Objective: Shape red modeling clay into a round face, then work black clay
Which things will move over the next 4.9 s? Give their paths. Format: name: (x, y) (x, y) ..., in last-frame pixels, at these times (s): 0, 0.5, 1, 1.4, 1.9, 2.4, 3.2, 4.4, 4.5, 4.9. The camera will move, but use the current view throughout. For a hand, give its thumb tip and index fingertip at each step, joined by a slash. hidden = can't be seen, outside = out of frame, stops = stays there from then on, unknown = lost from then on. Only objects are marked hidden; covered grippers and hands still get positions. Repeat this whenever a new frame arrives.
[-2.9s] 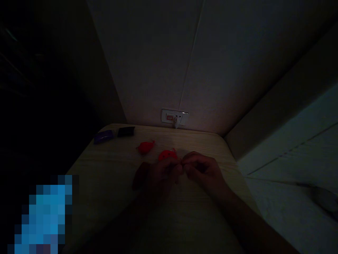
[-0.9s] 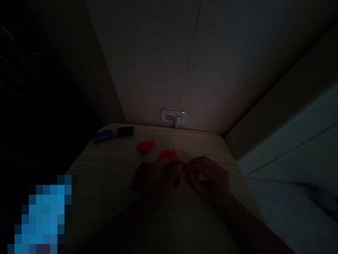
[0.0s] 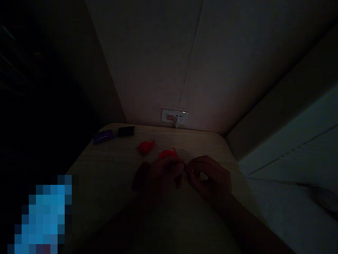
left hand: (185, 162)/(185, 167) (185, 163)/(185, 166) (184, 162)/(184, 168) (183, 164)/(184, 166) (185, 165)/(185, 170) (188, 169)/(188, 175) (184, 163)/(185, 167) (182, 161)/(184, 173) stops
right hand: (188, 169)/(186, 171) (188, 170)/(185, 169) (187, 168)/(184, 167) (188, 166)/(189, 169) (187, 165)/(188, 168) (187, 168)/(185, 169) (187, 166)/(185, 166) (187, 168)/(183, 166) stops

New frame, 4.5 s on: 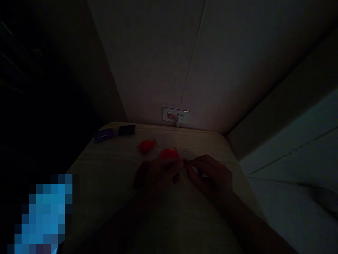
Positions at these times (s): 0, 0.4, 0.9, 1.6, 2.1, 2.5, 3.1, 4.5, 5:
left hand: (184, 160)/(186, 172) (182, 158)/(184, 173) (182, 159)/(184, 170) (185, 161)/(187, 164) stops
right hand: (188, 167)/(185, 165) (189, 168)/(184, 163) (190, 167)/(184, 162) (189, 165)/(184, 161) (187, 167)/(188, 168) (186, 169)/(190, 172) (184, 172)/(188, 170) (190, 169)/(189, 171) (188, 174)/(184, 164)

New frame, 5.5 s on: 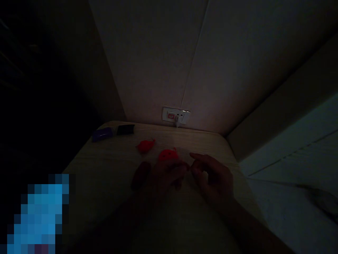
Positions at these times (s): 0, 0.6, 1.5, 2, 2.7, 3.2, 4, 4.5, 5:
round red clay face: (168, 155) (168, 155) (168, 155) (169, 158) (175, 154) (179, 157) (180, 156) (181, 156) (179, 158)
small dark clay strip: (189, 167) (189, 167) (183, 159) (179, 158) (180, 161) (181, 162) (181, 162) (180, 161) (179, 160)
left hand: (187, 166)/(189, 168) (189, 171)/(189, 178) (173, 156)/(173, 154) (167, 158)/(163, 153) (173, 157)/(172, 153) (177, 162)/(181, 154) (179, 163)/(182, 154) (180, 163)/(182, 153) (177, 159)/(179, 153)
right hand: (193, 168)/(189, 157) (189, 167)/(190, 170) (189, 156)/(189, 158) (181, 161)/(179, 160) (180, 163)/(180, 163) (182, 161)/(182, 164) (182, 160)/(183, 164) (182, 160)/(185, 166) (190, 156)/(193, 160)

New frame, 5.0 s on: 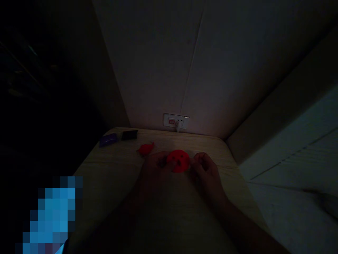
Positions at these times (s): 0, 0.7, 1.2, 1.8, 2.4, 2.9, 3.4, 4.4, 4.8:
round red clay face: (178, 161) (181, 163) (180, 164) (181, 163) (181, 161) (181, 160) (180, 161) (177, 155) (176, 153)
left hand: (177, 162)/(180, 157) (182, 163)/(182, 158) (181, 164)/(180, 158) (180, 167)/(181, 157) (181, 166)/(182, 155) (182, 168)/(184, 155) (180, 166)/(176, 151) (174, 161)/(172, 163) (175, 163)/(178, 162)
right hand: (189, 159)/(193, 163) (180, 168)/(183, 167) (177, 170)/(182, 168) (179, 170)/(183, 164) (184, 167)/(194, 161) (186, 167)/(186, 167) (186, 166)/(188, 166) (195, 163)/(193, 159) (188, 164)/(190, 163)

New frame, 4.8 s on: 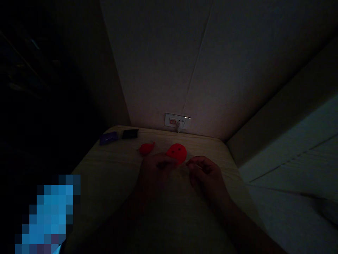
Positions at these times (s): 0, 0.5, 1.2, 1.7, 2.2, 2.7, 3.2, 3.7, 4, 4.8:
round red clay face: (177, 154) (180, 155) (181, 155) (181, 155) (182, 156) (183, 156) (182, 156) (182, 156) (183, 156) (185, 158)
left hand: (176, 164)/(179, 162) (184, 168)/(185, 163) (181, 167)/(185, 168) stops
right hand: (189, 165)/(191, 163) (186, 167)/(185, 164) (184, 167)/(184, 168) (185, 167)/(184, 167) (183, 170)/(182, 167) (183, 172)/(181, 169) (184, 168)/(184, 170) (186, 166)/(185, 171) (186, 167)/(186, 171) (184, 169)/(183, 168)

